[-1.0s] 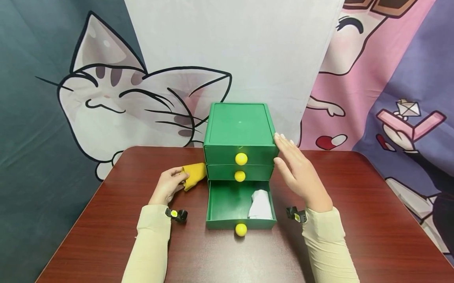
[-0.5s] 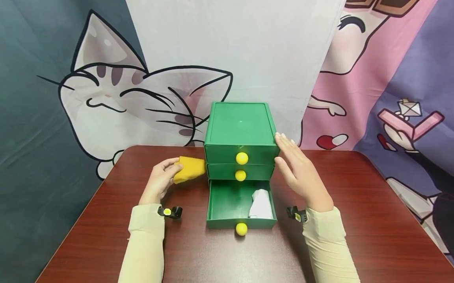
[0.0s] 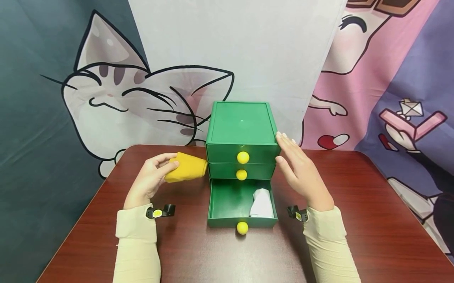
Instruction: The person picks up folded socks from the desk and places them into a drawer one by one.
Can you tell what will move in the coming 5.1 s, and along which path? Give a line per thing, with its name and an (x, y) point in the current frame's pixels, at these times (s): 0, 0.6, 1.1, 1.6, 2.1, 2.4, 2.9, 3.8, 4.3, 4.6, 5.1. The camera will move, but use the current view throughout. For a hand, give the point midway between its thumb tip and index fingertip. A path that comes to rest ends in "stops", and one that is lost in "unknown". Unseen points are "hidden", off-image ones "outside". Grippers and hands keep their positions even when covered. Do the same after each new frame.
yellow folded sock: (186, 167) (203, 179) (224, 191) (230, 198) stops
left hand: (178, 159) (196, 169) (219, 181) (229, 189) (230, 194) (230, 191) (224, 187) (243, 230) (244, 236) (244, 232) (243, 221)

